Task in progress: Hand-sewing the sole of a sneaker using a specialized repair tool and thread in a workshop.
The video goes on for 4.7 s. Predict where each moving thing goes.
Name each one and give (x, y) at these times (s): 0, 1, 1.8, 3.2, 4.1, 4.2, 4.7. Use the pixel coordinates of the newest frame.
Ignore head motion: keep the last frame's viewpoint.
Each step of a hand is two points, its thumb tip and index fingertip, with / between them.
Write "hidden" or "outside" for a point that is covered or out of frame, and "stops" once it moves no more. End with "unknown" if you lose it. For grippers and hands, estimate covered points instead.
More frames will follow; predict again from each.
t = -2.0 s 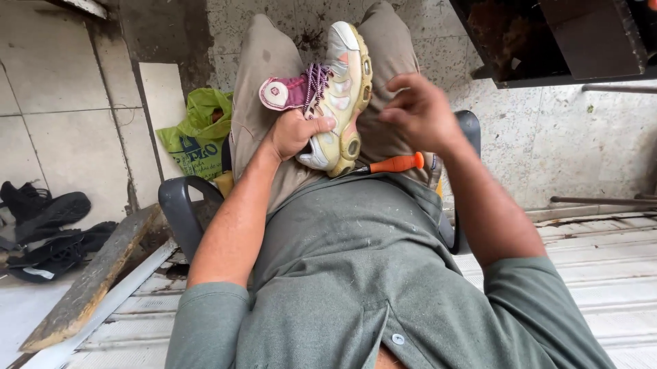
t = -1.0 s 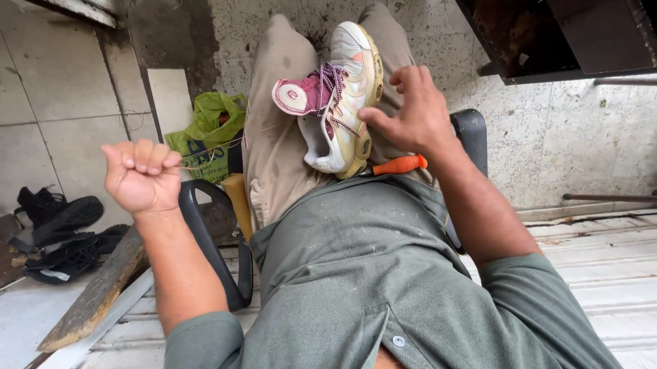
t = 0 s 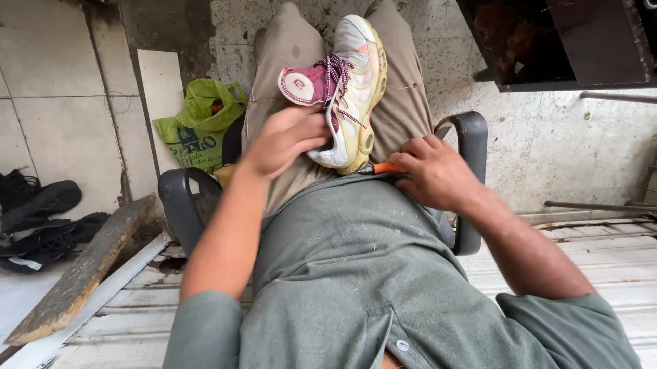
white and yellow sneaker with pink tongue: (349, 96) (336, 124) (338, 124) (333, 111) (334, 123) stops
orange-handled stitching awl: (388, 167) (427, 157) (418, 145) hidden hidden hidden hidden
left hand: (319, 117)/(326, 102) (331, 127)/(341, 111) (341, 126)/(350, 111) (346, 110)/(353, 96) (339, 123)/(348, 113) stops
right hand: (401, 180)/(395, 157) (431, 170)/(426, 149) (433, 166)/(421, 149) (399, 145)/(371, 118) (400, 142)/(366, 116) (398, 140)/(366, 117) (396, 138)/(366, 113)

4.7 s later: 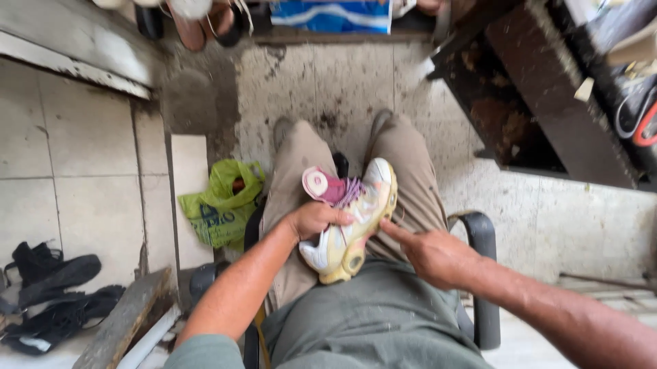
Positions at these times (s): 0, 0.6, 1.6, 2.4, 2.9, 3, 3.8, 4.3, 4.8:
white and yellow sneaker with pink tongue: (351, 221) (348, 220) (347, 218) (352, 218) (366, 212) (370, 217) stops
thin brown sewing thread: hidden hidden hidden hidden hidden hidden (295, 218) (330, 225) hidden
left hand: (357, 225)/(364, 215) (351, 216)/(362, 213) (346, 214)/(358, 209) (352, 209)/(366, 198) (368, 207)/(368, 190) (365, 217)/(357, 204) (254, 237)/(255, 232) (285, 222)/(303, 219) (369, 211)/(378, 206)
right hand: (409, 247)/(380, 221) (410, 248)/(378, 218) (407, 239)/(387, 216) (387, 217)/(389, 219) (394, 210)/(407, 209) (398, 209)/(408, 211) (398, 208)/(406, 210) stops

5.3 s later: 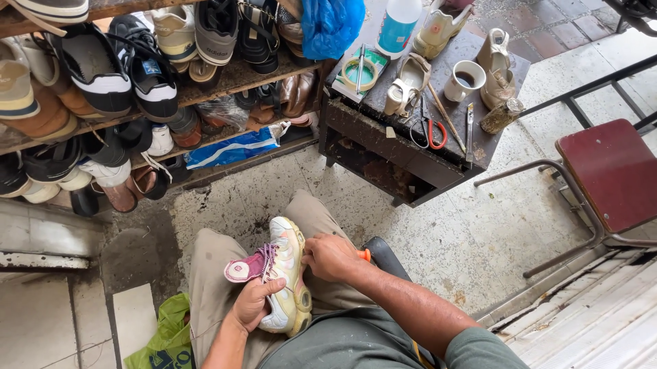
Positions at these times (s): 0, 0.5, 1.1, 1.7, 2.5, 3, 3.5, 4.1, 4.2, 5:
orange-handled stitching awl: (361, 255) (359, 254) (354, 230) (360, 272) (356, 272) (348, 300) stops
thin brown sewing thread: hidden hidden hidden (312, 266) (310, 254) (304, 244) (298, 253) (310, 248) (307, 249) hidden
left hand: (285, 280)/(293, 264) (287, 279)/(286, 271) (286, 281)/(277, 273) (288, 287)/(287, 283) (285, 280)/(275, 269) (282, 287)/(279, 270) stops
right hand: (304, 256)/(313, 258) (302, 256)/(311, 258) (293, 266)/(320, 246) (323, 265)/(322, 271) (341, 276)/(339, 262) (322, 251)/(319, 242) (297, 248)/(295, 242) (332, 225)/(331, 214) (326, 233)/(323, 221) (321, 270)/(317, 267)

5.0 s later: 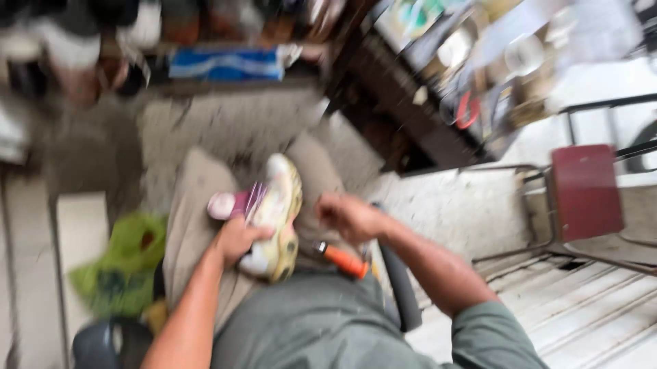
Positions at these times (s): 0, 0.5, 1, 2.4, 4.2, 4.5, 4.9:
thin brown sewing thread: hidden hidden hidden hidden hidden (221, 243) (254, 229)
left hand: (283, 230)/(271, 217) (273, 228)/(278, 217) (273, 229)/(276, 218) (225, 247)/(194, 268) (176, 268)/(167, 265) (157, 270)/(172, 281) (251, 245)/(239, 262)
right hand: (321, 224)/(318, 220) (344, 218)/(332, 187) (351, 260)/(355, 245) (322, 228)/(324, 192) (318, 218)/(329, 215) (329, 212)/(326, 207) (314, 214)/(319, 201)

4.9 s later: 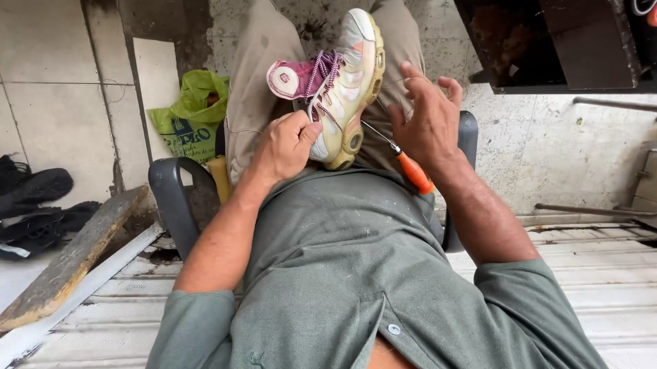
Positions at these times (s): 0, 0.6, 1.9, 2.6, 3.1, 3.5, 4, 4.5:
thin brown sewing thread: (347, 106) (389, 91) (388, 88) (388, 77) (397, 81) (399, 86) (283, 112) (242, 138)
left hand: (317, 125)/(302, 140) (279, 83)/(272, 71) (345, 42)/(346, 30) (283, 104)/(290, 99) (276, 117)/(262, 144) (229, 133)/(216, 153) (197, 115)/(214, 141) (131, 133)/(149, 162)
right hand: (396, 105)/(409, 90) (402, 92)/(419, 81) (402, 96)/(403, 94) (439, 57)/(456, 43) (434, 73)/(453, 56) (437, 75)/(452, 57) (335, 114)/(382, 83) (334, 114)/(374, 91)

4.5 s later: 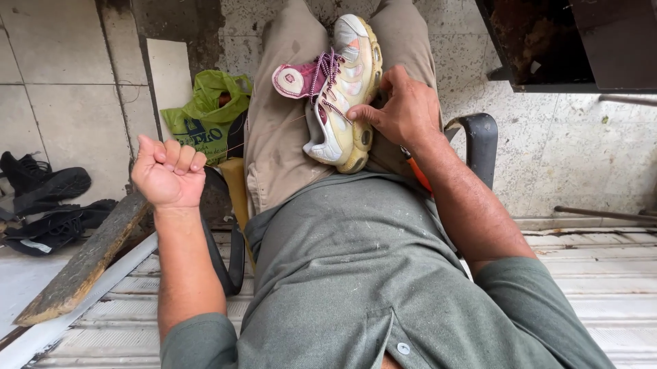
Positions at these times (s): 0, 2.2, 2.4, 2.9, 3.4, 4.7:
white and yellow sneaker with pink tongue: (345, 94) (337, 85) (352, 83) (366, 80) (365, 102) (353, 103)
metal utility knife: hidden hidden outside (568, 55) (435, 94) (554, 128)
thin brown sewing thread: (251, 140) (409, 110) (409, 110) hidden hidden (343, 49)
left hand: (142, 135)/(160, 163) (308, 123)/(303, 73) (317, 105)/(320, 57) (393, 148)/(384, 99) (352, 122)/(354, 25) (348, 92)/(338, 61)

